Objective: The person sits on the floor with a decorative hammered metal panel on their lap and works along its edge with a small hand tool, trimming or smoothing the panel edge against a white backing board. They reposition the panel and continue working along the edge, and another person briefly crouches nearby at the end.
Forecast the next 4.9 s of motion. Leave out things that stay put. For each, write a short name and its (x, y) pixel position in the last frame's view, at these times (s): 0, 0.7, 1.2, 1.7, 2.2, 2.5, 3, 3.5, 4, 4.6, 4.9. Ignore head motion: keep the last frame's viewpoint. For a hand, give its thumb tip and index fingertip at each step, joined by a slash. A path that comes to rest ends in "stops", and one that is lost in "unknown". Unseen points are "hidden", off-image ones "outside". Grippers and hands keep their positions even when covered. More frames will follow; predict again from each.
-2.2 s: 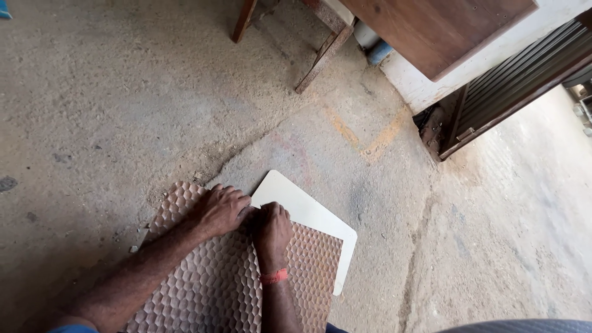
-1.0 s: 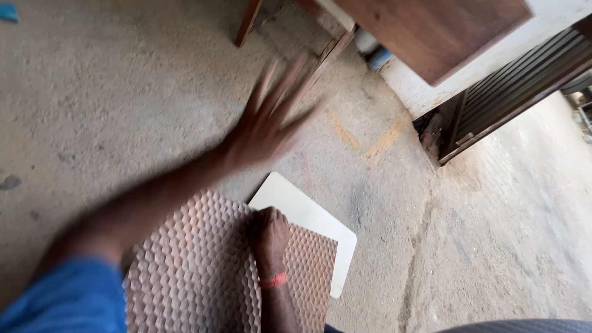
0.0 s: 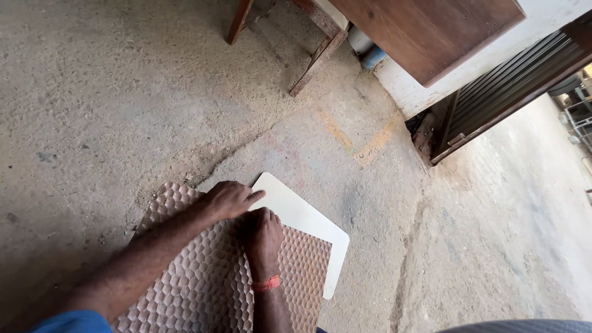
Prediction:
brown honeycomb-textured panel: (220, 277) (223, 278) (223, 278) (223, 277) (224, 276) (223, 275) (227, 275) (228, 279) (238, 261) (238, 265) (237, 268)
small folded sandpaper piece: hidden hidden hidden hidden hidden hidden hidden (287, 226) (280, 225) (257, 226) (257, 225)
left hand: (263, 197)/(243, 205) (266, 201)/(250, 202) (266, 200)/(250, 200) (266, 200)/(252, 199) (265, 200)/(255, 197) (264, 200)/(253, 198) (262, 207)/(248, 202) (256, 230)/(244, 214) (252, 214)/(239, 215) (248, 214)/(251, 213) (249, 212)/(250, 214)
right hand: (244, 218)/(255, 218) (247, 220)/(258, 218) (246, 220)/(258, 217) (251, 215)/(259, 214) (250, 216)/(260, 213) (251, 215)/(259, 213) (401, 107)/(401, 99) (291, 228)/(290, 223) (275, 224)/(279, 231) (259, 229)/(264, 229) (254, 227)/(261, 226)

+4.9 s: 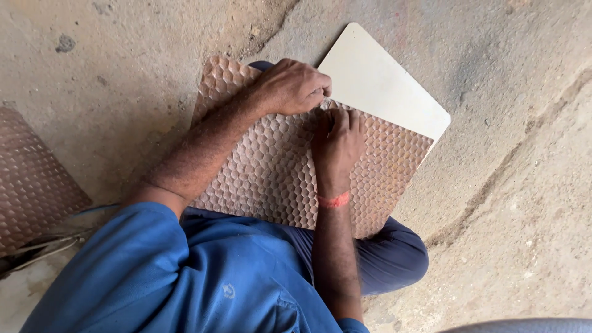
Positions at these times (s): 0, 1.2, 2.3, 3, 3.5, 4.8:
brown honeycomb-textured panel: (298, 154) (294, 160) (281, 160) (283, 132) (268, 122) (275, 153)
left hand: (318, 90)/(320, 93) (334, 94)/(324, 84) (326, 93)/(321, 83) (294, 70)/(286, 67) (278, 61)/(271, 62) (325, 92)/(316, 80)
right hand: (322, 112)/(331, 112) (326, 110)/(335, 110) (327, 116)/(336, 109) (317, 114)/(330, 101) (310, 112)/(322, 102) (323, 119)/(337, 106)

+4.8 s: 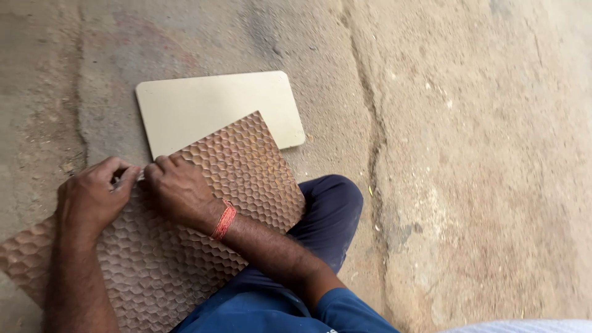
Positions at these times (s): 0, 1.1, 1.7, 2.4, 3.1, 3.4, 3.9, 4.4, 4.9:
brown honeycomb-textured panel: (162, 242) (191, 244) (199, 238) (186, 227) (189, 221) (184, 222) (172, 218) (170, 226) (175, 225)
left hand: (136, 171)/(124, 171) (148, 174)/(143, 171) (164, 174)/(153, 176) (170, 174)/(146, 162) (158, 171)/(149, 153) (153, 172)/(148, 155) (147, 167)/(135, 151) (153, 175)/(137, 158) (149, 173)/(140, 155)
right hand: (155, 188)/(153, 170) (165, 189)/(162, 178) (165, 198)/(174, 187) (388, 30)/(390, 27) outside outside outside (517, 26)/outside (499, 18)/outside

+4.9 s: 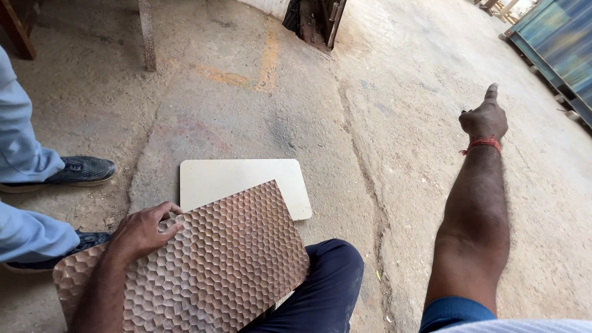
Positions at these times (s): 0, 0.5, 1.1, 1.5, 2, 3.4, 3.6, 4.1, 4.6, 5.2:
brown honeycomb-textured panel: (190, 279) (205, 279) (203, 272) (203, 275) (195, 278) (201, 265) (202, 268) (204, 269) (220, 281) (207, 288)
small folded sandpaper piece: hidden hidden hidden (279, 165) (220, 227) (180, 240) hidden hidden hidden hidden
left hand: (180, 229)/(176, 214) (189, 234)/(186, 220) (190, 232)/(183, 218) (183, 231)/(179, 214) (176, 228)/(175, 225) (166, 224)/(175, 218) (171, 225)/(177, 220) (167, 226)/(176, 221) (175, 228)/(183, 221) (175, 216)/(173, 214)
right hand: (467, 118)/(501, 87) (436, 44)/(466, 4) (392, 109)/(406, 78) (276, 168)/(278, 161) (205, 226)/(207, 225) (184, 238)/(188, 236) (178, 238)/(182, 234) (178, 240)/(181, 238) (181, 244)/(182, 234) (179, 246)/(186, 236)

